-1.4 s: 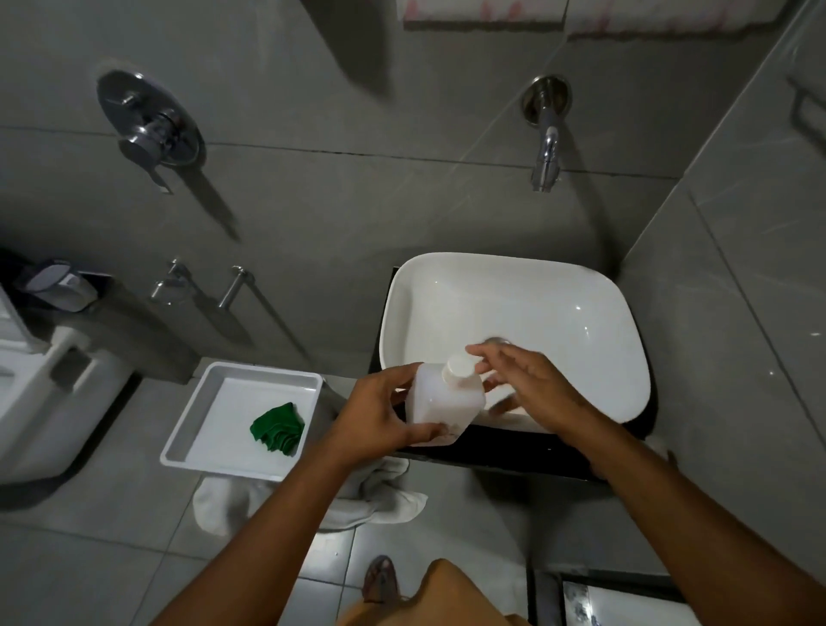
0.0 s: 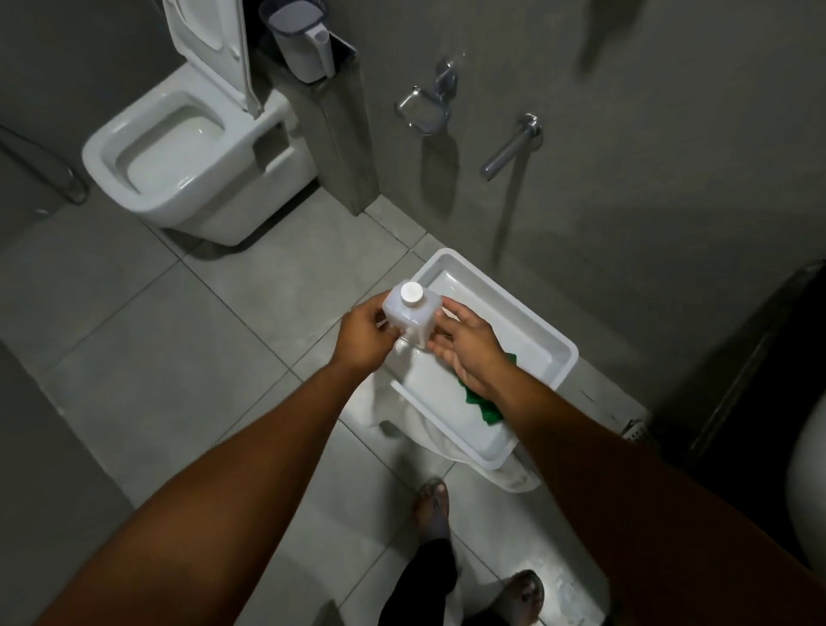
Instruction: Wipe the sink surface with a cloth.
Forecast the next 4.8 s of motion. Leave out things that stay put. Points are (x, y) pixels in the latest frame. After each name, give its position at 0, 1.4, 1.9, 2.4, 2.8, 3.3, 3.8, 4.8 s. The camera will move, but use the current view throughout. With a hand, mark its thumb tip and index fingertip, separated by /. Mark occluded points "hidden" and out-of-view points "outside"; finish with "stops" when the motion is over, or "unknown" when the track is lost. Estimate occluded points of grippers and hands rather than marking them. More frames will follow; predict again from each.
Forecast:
green cloth: (488, 400) (518, 378) outside outside outside outside (705, 552) outside
left hand: (399, 331)/(402, 297) (477, 431)/(461, 375) outside outside outside outside outside outside
right hand: (435, 317)/(435, 303) (517, 404)/(521, 359) outside outside outside outside (677, 582)/(692, 540) outside

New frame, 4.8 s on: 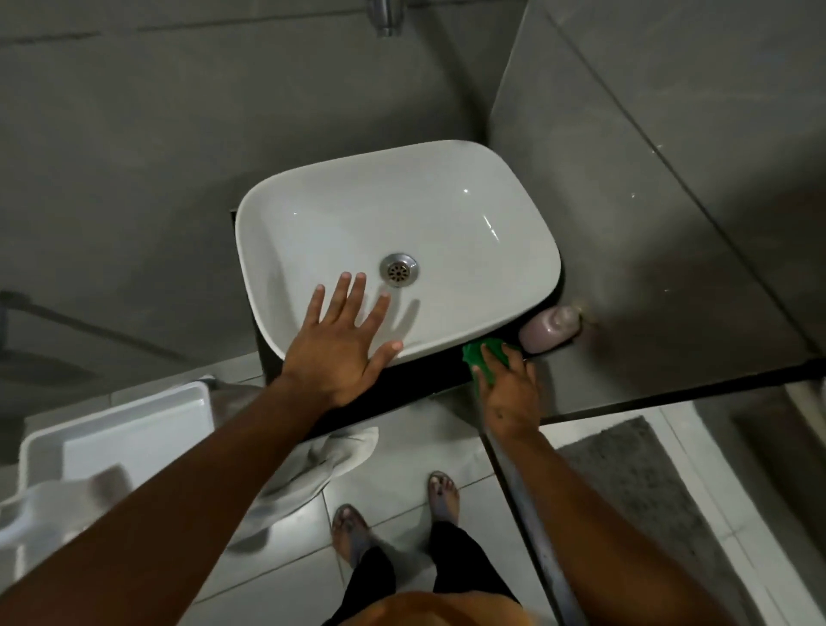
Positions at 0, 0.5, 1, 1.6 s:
green cloth: (484, 356) (447, 372) (344, 395) (212, 430)
left hand: (394, 339)/(382, 290) (402, 341)/(392, 289) (316, 354)/(318, 298) (136, 466)/(95, 426)
right hand: (478, 370)/(484, 352) (443, 390)/(445, 364) (338, 422)/(339, 393) (223, 451)/(206, 427)

